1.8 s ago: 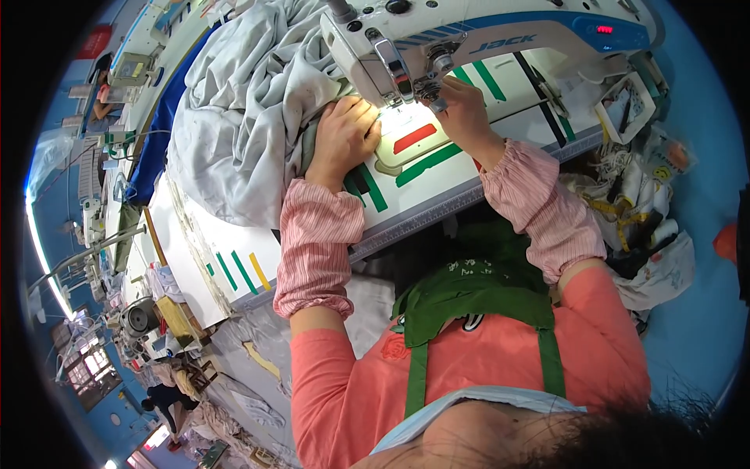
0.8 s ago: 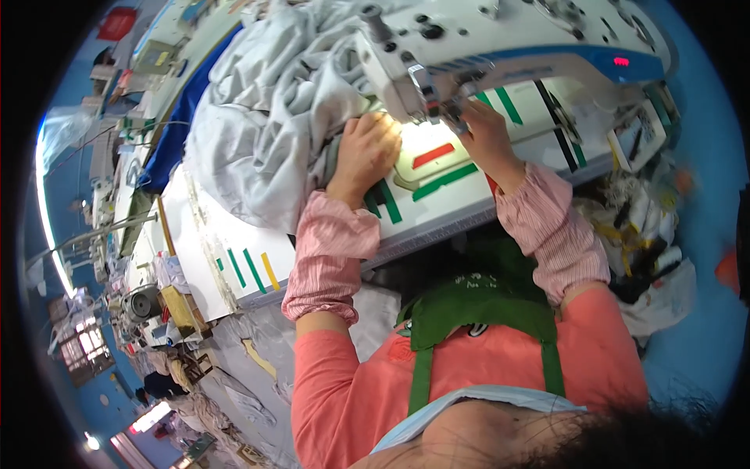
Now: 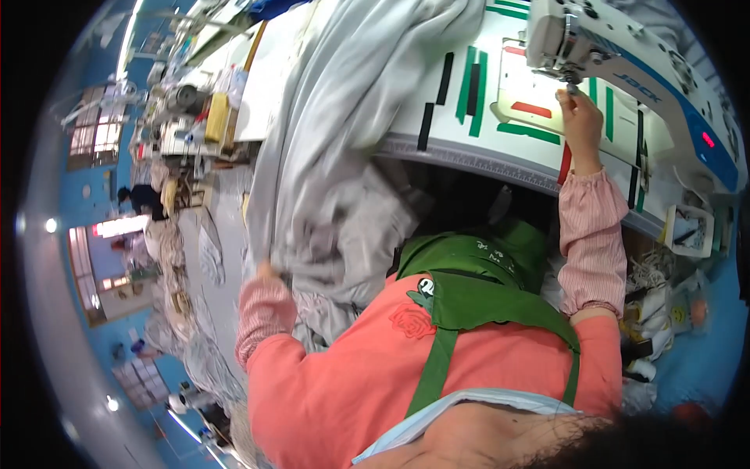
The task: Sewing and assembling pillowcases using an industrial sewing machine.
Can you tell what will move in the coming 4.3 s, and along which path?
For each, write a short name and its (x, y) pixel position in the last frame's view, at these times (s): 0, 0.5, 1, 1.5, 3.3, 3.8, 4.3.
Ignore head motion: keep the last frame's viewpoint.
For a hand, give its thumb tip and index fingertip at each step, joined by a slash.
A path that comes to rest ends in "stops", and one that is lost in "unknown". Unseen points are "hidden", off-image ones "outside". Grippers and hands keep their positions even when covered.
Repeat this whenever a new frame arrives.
light grey pillowcase with green lining: (328, 152) (295, 349) stops
light grey pillowcase with green lining: hidden (352, 210) (352, 210) (354, 206) (458, 135) (353, 180) (362, 196)
left hand: (286, 262)/(280, 258) (366, 283)/(363, 278) (340, 151)/(336, 142) (350, 166)/(344, 155) unknown
right hand: (558, 92)/(562, 92) (571, 92)/(573, 90) (554, 131)/(555, 127) (553, 129)/(556, 125) (391, 254)/(381, 199) (477, 194)/(475, 179) (472, 178)/(469, 170)

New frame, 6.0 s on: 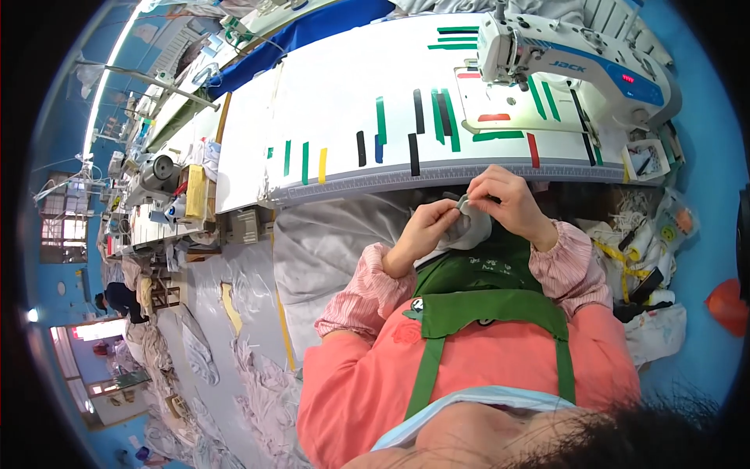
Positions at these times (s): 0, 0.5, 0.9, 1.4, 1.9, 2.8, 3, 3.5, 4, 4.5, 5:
light grey pillowcase with green lining: (346, 240) (357, 233) (356, 231) (355, 233) (355, 233) (354, 232) (352, 233) (354, 234) (357, 227) (352, 232) (448, 228)
left hand: (456, 212)/(462, 213) (456, 212)/(462, 208) (455, 211)/(460, 208) (461, 215)/(465, 208) (463, 230)/(476, 220) (452, 200)/(456, 188) (451, 200)/(456, 186) (454, 201)/(460, 187) (457, 202)/(463, 193) (468, 212)/(471, 204) (350, 250)/(355, 239)
right hand: (474, 204)/(478, 198) (475, 204)/(473, 197) (473, 208)/(472, 201) (470, 198)/(471, 189) (476, 226)/(471, 233) (467, 213)/(465, 204) (467, 207)/(468, 196) (463, 205)/(466, 195) (474, 196)/(478, 189) (479, 205)/(480, 200) (635, 175)/(636, 168)

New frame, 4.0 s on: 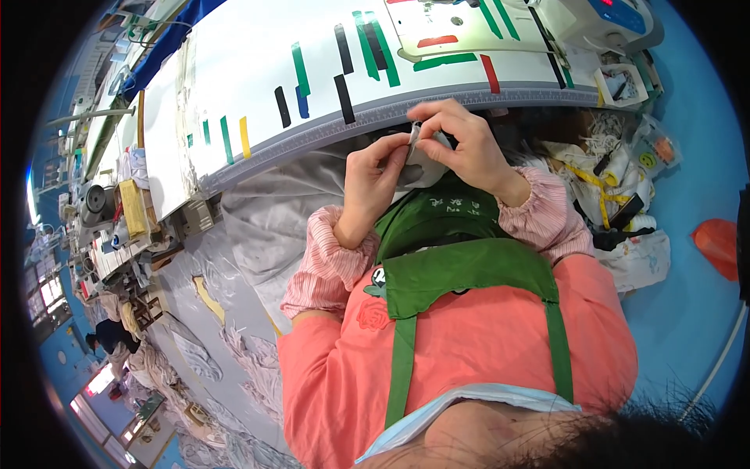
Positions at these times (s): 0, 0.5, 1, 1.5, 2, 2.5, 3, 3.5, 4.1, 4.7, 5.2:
light grey pillowcase with green lining: (291, 205) (288, 211) (400, 175) (367, 192) (356, 199) (354, 200) (350, 201) (359, 199) (357, 198) (352, 191) (355, 192)
left hand: (405, 147)/(411, 135) (419, 157)/(423, 147) (299, 218)/(301, 206) (310, 245)/(302, 231) (280, 249)/(277, 246) (293, 252)/(290, 245) (274, 243)/(275, 242) (290, 242)/(287, 247) (285, 243)/(287, 235) (263, 237)/(265, 241) (272, 230)/(272, 230)
right hand: (424, 138)/(429, 130) (432, 148)/(433, 142) (615, 101)/(615, 94) (604, 100)/(603, 96) (608, 98)/(606, 95) (606, 92)/(604, 89) (605, 88)/(603, 85) (606, 87)/(604, 83) (605, 87)/(603, 82) (599, 81)/(598, 76) (598, 81)/(594, 77)

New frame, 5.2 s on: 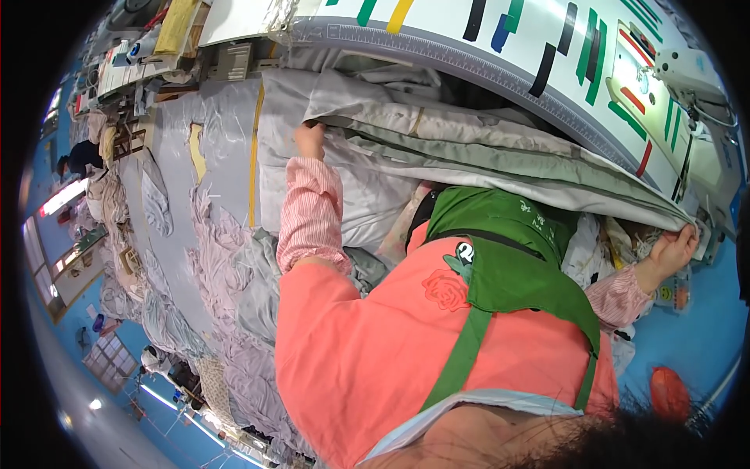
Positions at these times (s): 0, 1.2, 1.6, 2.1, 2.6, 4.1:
light grey pillowcase with green lining: (457, 143) (450, 147) (448, 141) (446, 144) (446, 142) (612, 172)
left hand: (320, 118)/(319, 118) (323, 150)/(324, 146) (296, 125)/(295, 123) (284, 130)/(285, 123) (282, 119)/(286, 115) unknown
right hand: (691, 227)/(691, 222) (683, 247)/(683, 247) (673, 239)/(673, 239) (658, 264)/(658, 264) (642, 251)/(642, 251) (701, 251)/(701, 243)

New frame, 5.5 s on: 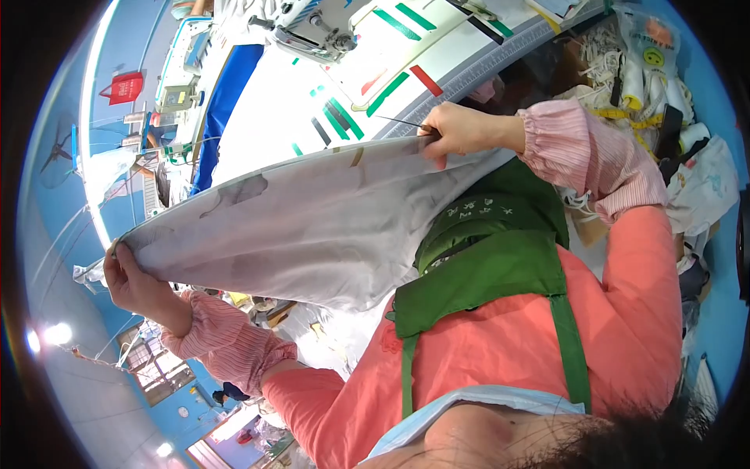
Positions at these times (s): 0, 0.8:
light grey pillowcase with green lining: (316, 223) (385, 225)
thin pointed metal tool: (412, 124) (511, 174)
left hand: (117, 247)/(117, 242) (190, 312)/(194, 308)
right hand: (430, 155)/(434, 156) (496, 173)/(492, 161)

